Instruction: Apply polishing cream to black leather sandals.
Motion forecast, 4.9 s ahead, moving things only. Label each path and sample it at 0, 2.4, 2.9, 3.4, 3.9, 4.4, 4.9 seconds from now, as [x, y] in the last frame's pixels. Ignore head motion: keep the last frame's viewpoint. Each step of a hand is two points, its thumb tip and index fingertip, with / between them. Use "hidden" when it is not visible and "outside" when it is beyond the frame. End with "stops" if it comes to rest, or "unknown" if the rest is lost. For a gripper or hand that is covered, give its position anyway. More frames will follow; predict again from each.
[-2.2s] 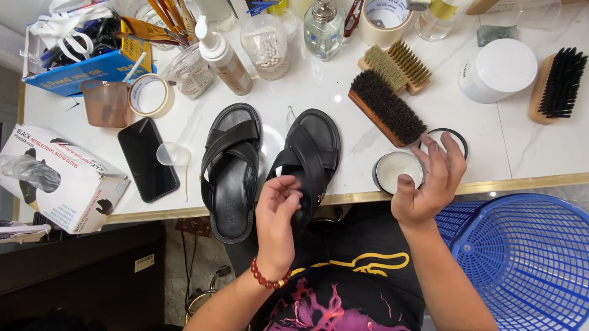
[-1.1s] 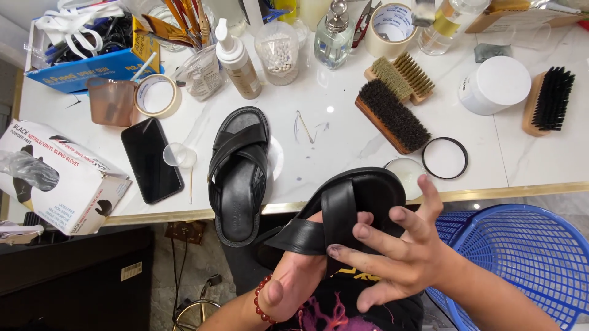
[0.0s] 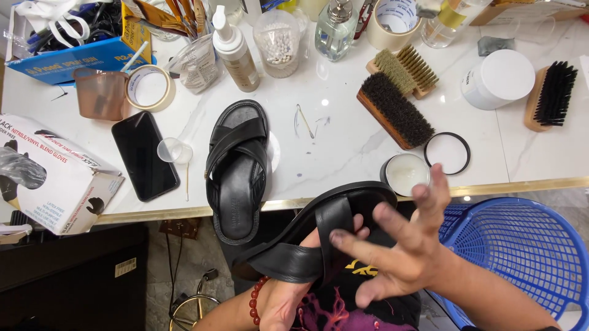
black leather cross-strap sandal: [318, 234] hidden [306, 251] [311, 238] [308, 236] [309, 229] [306, 240]
right hand: [359, 306]/[335, 240] [388, 300]/[343, 234] [394, 291]/[350, 224] [392, 280]/[355, 212] [379, 285]/[355, 212] [370, 285]/[343, 220] [374, 285]/[342, 219]

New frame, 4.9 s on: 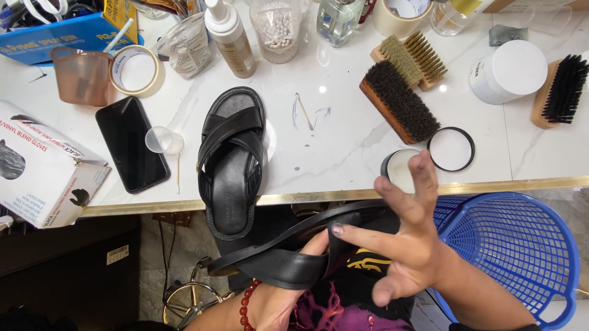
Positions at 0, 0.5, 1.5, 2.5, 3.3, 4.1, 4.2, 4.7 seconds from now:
black leather cross-strap sandal: [306, 250] [298, 251] [316, 213] [336, 209] [325, 228] [303, 248] [304, 251] [305, 239]
left hand: outside/[342, 217] outside/[329, 238] [221, 239]/[320, 193] [221, 246]/[326, 191] [238, 299]/[336, 204] outside/[335, 230] outside/[336, 231] [241, 325]/[331, 221]
right hand: [378, 300]/[342, 224] [395, 301]/[339, 231] [338, 278]/[318, 223] [355, 276]/[338, 213] [362, 283]/[344, 206] [393, 283]/[351, 217] [393, 288]/[347, 222] [367, 307]/[329, 237]

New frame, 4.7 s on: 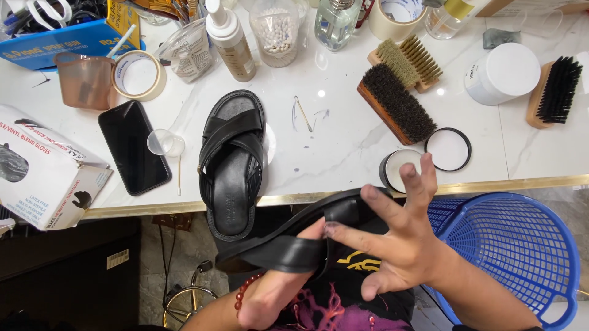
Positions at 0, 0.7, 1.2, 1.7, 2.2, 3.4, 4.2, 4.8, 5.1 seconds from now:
black leather cross-strap sandal: [306, 235] [325, 202] [337, 200] [338, 196] [324, 195] [332, 175] stops
left hand: [242, 319]/[331, 218] [219, 238]/[313, 179] [230, 227]/[323, 177] [231, 224]/[320, 175] [256, 206]/[318, 175] [265, 189]/[325, 160] [304, 209]/[320, 180] [284, 216]/[322, 172] [281, 218]/[319, 176]
right hand: [367, 302]/[330, 234] [338, 293]/[319, 242] [338, 284]/[320, 222] [341, 276]/[324, 219] [342, 255]/[327, 202] [337, 258]/[323, 208] [335, 242]/[325, 194] [335, 238]/[326, 192] [339, 238]/[332, 191]

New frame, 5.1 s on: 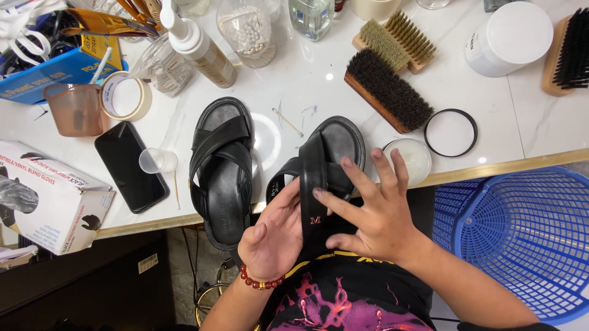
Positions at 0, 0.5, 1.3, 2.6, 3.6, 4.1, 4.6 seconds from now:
black leather cross-strap sandal: [319, 177] [322, 170] [311, 161] [309, 167] [305, 190] [302, 188] [300, 191]
left hand: [260, 227]/[306, 177] [260, 214]/[306, 170] [288, 205]/[312, 160] [283, 230]/[312, 168] [203, 241]/[296, 173] [195, 252]/[289, 176] [195, 272]/[289, 181]
right hand: [326, 242]/[320, 192] [409, 193]/[425, 165] [402, 187]/[417, 157] [537, 204]/[441, 173] [333, 296]/[323, 240] [336, 307]/[323, 241] [336, 298]/[323, 222]

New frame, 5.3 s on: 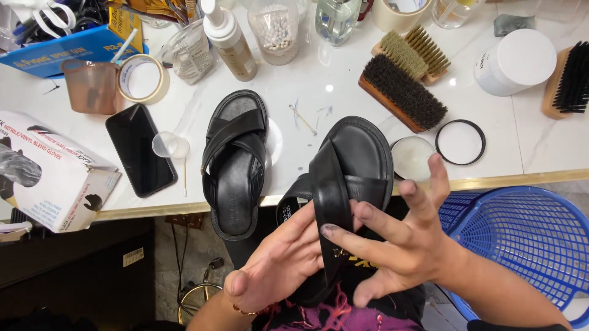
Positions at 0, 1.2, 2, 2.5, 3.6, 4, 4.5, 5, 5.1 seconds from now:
black leather cross-strap sandal: [341, 193] [349, 189] [352, 198] [345, 200] [344, 222] [346, 208] [337, 185] [341, 184] [333, 180]
left hand: [236, 281]/[331, 196] [236, 305]/[330, 209] [221, 288]/[332, 208] [221, 298]/[322, 206] outside/[335, 239] [243, 296]/[332, 213] [203, 244]/[311, 179] [193, 240]/[310, 172] [187, 236]/[305, 171]
right hand: [358, 300]/[331, 226] [362, 293]/[335, 226] [372, 283]/[345, 208] [361, 285]/[334, 201] [386, 250]/[345, 191] [383, 279]/[332, 201] [353, 294]/[323, 233] [358, 293]/[323, 230] [371, 287]/[336, 225]

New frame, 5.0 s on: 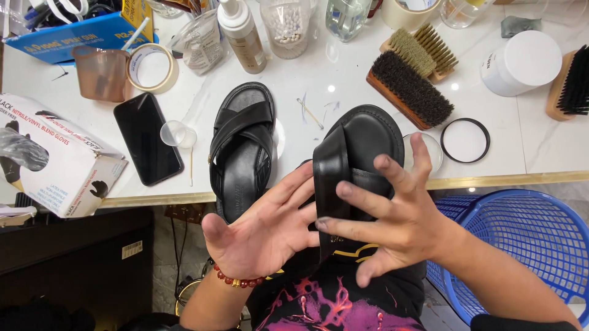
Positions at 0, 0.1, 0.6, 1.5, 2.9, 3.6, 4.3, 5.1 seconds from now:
black leather cross-strap sandal: [350, 175] [342, 171] [347, 173] [314, 149] [349, 171] [351, 169] [324, 159] [314, 161]
left hand: [204, 223]/[318, 164] [198, 218]/[313, 164] [197, 218]/[313, 162] [209, 219]/[277, 134] [268, 192]/[327, 145] [270, 216]/[332, 150] [276, 244]/[301, 149] [257, 251]/[279, 150]
right hand: [363, 285]/[329, 223] [376, 279]/[342, 218] [370, 291]/[332, 229] [332, 267]/[322, 209] [354, 261]/[333, 206] [382, 294]/[337, 228] [332, 285]/[322, 211] [339, 282]/[332, 213]

